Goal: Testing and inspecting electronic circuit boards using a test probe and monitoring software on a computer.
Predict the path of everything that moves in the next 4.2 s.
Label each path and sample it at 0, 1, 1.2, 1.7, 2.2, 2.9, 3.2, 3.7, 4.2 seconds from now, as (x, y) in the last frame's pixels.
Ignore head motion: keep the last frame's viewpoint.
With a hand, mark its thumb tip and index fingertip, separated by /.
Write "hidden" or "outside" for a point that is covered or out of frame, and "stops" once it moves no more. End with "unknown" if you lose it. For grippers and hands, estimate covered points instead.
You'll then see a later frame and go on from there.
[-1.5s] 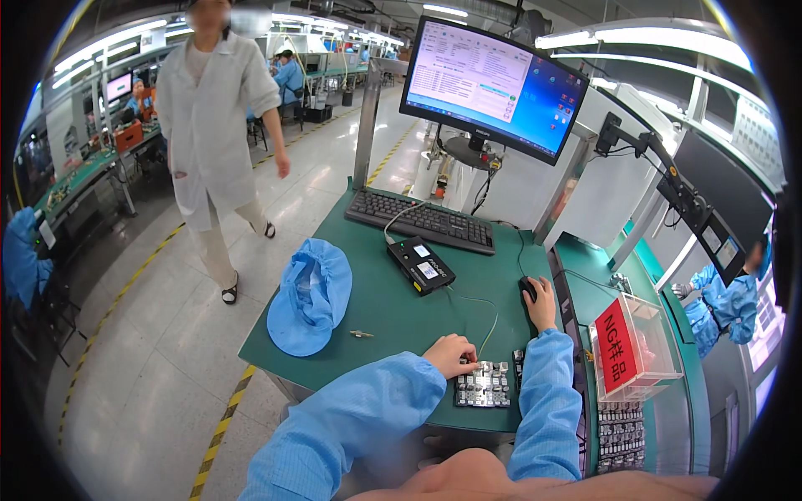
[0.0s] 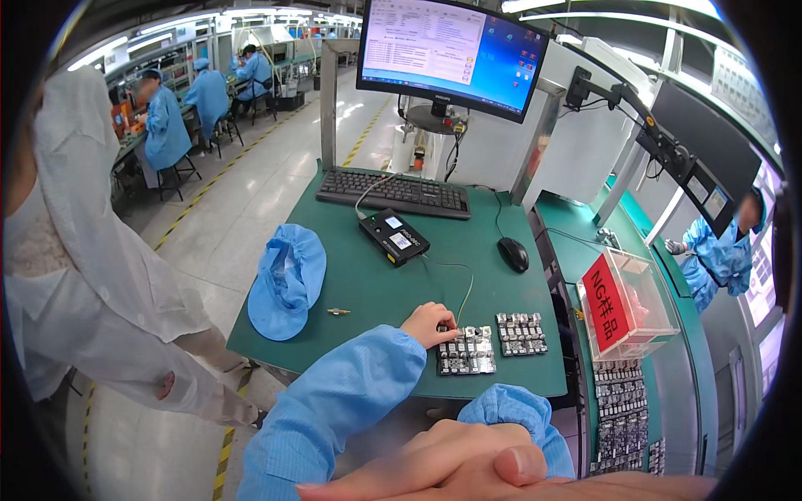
test probe with yellow-green wire: (454, 328) (455, 330) (455, 328) (456, 329) (453, 328) (453, 328) (454, 327) (441, 323) (436, 319)
left hand: (456, 335)/(449, 330) (457, 335)/(449, 331) (458, 335)/(449, 331) (459, 335)/(451, 331) (456, 336)/(448, 332) (456, 336)/(448, 332) (455, 335)/(447, 331) (446, 333)/(437, 327) (437, 326)/(429, 322)
right hand: (475, 473)/(317, 485) (576, 473)/outside (574, 496)/outside (605, 463)/(534, 472) (589, 420)/(511, 434) (600, 422)/(533, 419) (605, 435)/(540, 445) (536, 281)/(535, 291) (555, 366)/(560, 361)

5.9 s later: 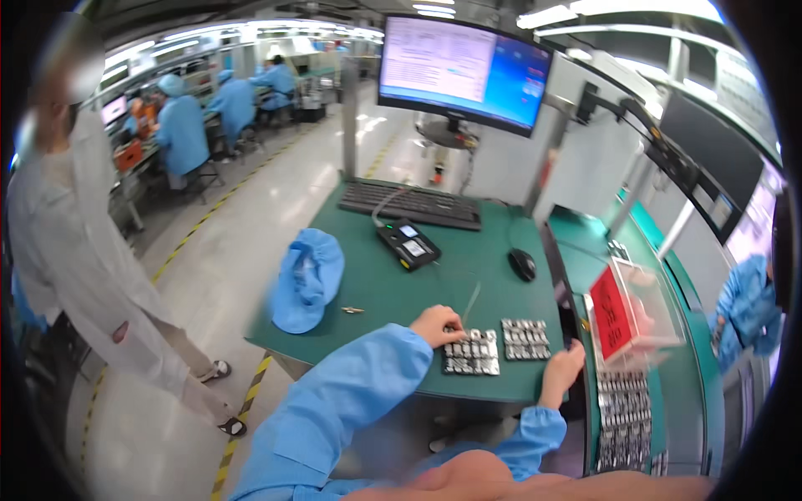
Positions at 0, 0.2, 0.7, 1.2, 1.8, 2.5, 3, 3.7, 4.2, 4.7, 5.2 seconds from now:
left hand: (462, 337)/(455, 332) (465, 336)/(459, 330) (466, 330)/(460, 325) (464, 337)/(458, 331) (464, 340)/(480, 328) (460, 335)/(451, 332) stops
right hand: (569, 349)/(575, 340) (567, 353)/(574, 342) (558, 347)/(562, 338) (562, 355)/(568, 343) (697, 329)/(731, 285) (748, 337)/(771, 271) (730, 325)/(744, 258) (724, 322)/(721, 248) (713, 344)/(693, 264) (586, 369)/(458, 363) (439, 482)/outside

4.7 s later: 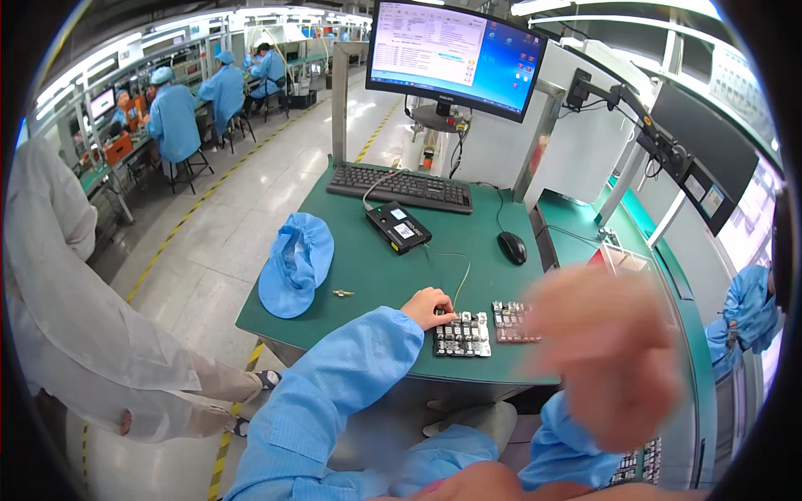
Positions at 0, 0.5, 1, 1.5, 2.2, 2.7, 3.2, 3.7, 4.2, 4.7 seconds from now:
test probe with yellow-green wire: (451, 309) (449, 310) (450, 310) (450, 310) (450, 311) (449, 311) (450, 310) (449, 310) (449, 309) (436, 290)
left hand: (453, 319)/(445, 315) (452, 318)/(446, 314) (452, 318)/(445, 314) (451, 319)/(443, 315) (452, 319)/(445, 314) (452, 319)/(445, 314) (452, 319)/(445, 314) (452, 318)/(445, 314) (451, 318)/(444, 314) (442, 298)/(435, 297)
right hand: (582, 341)/(453, 338) (439, 460)/(332, 494) (549, 464)/(445, 476) (367, 374)/(362, 364) (326, 455)/(314, 446) (323, 452)/(312, 443) (357, 435)/(350, 431) (556, 334)/(559, 324) (545, 345)/(558, 335) (545, 344)/(559, 333)

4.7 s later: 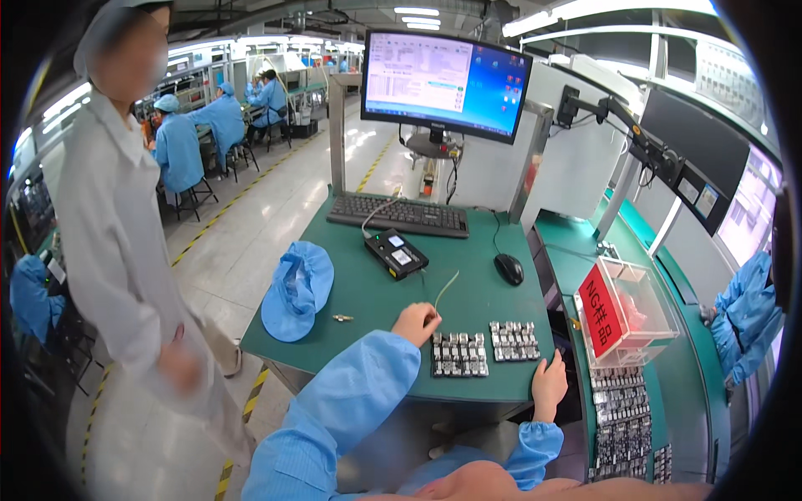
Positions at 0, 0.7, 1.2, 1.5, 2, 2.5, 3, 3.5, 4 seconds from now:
test probe with yellow-green wire: (434, 313) (439, 303) (430, 311) (422, 309) (411, 309) (424, 314) (432, 317) (425, 312) (436, 312)
circuit board panel with metal ports: (460, 354) (453, 373) (609, 422) (647, 409) (679, 394) (680, 385) (681, 376) stops
left hand: (440, 321)/(434, 321) (443, 309)/(437, 308) (433, 319)/(429, 317) (426, 315)/(422, 314) (414, 316)/(409, 316) (428, 322)/(425, 319) (437, 328)/(434, 324) (428, 321)/(425, 319) (440, 324)/(437, 319)
right hand: (546, 361)/(559, 350) (443, 398)/(445, 374) (616, 430)/(617, 435) (683, 396)/(681, 399) (673, 394)/(677, 390) (705, 349)/(713, 339) (512, 366)/(527, 320) (685, 386)/(716, 358) (742, 250)/(743, 190)

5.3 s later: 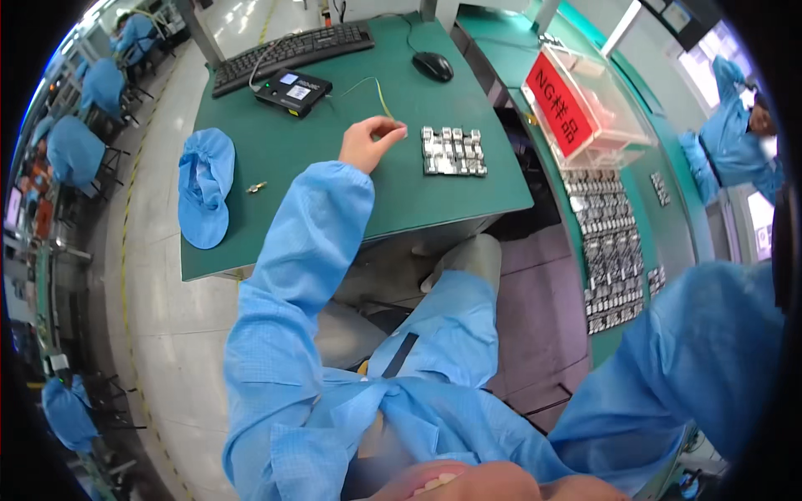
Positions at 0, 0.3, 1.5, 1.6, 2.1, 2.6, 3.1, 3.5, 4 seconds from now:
test probe with yellow-green wire: (395, 123) (426, 126) (407, 145) (408, 146) (408, 147) stops
left hand: (402, 136)/(398, 134) (431, 131)/(429, 128) (408, 152)/(404, 151) (409, 153)/(404, 151) (409, 155)/(403, 153) (413, 159)/(405, 157) stops

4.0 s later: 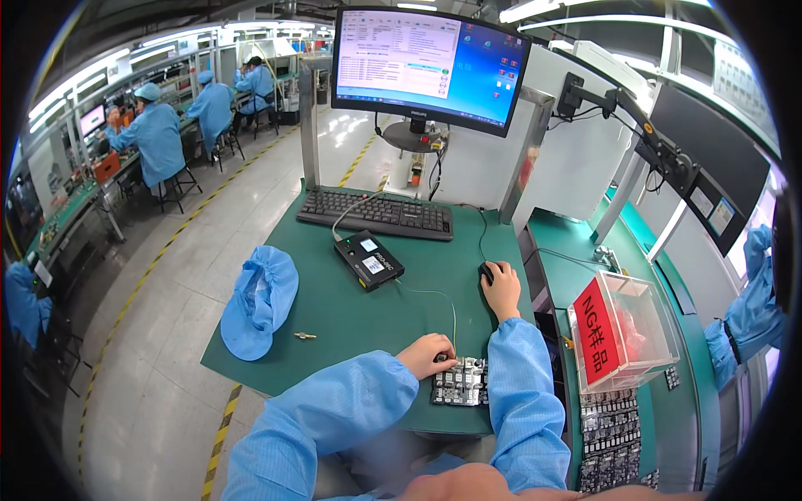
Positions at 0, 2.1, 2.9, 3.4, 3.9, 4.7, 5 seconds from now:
right hand: (486, 276)/(489, 264) (616, 456)/(580, 439) (594, 494)/(566, 481) (631, 426)/(619, 405) (635, 457)/(604, 467) (605, 484)/(581, 458) (571, 357)/(562, 332)

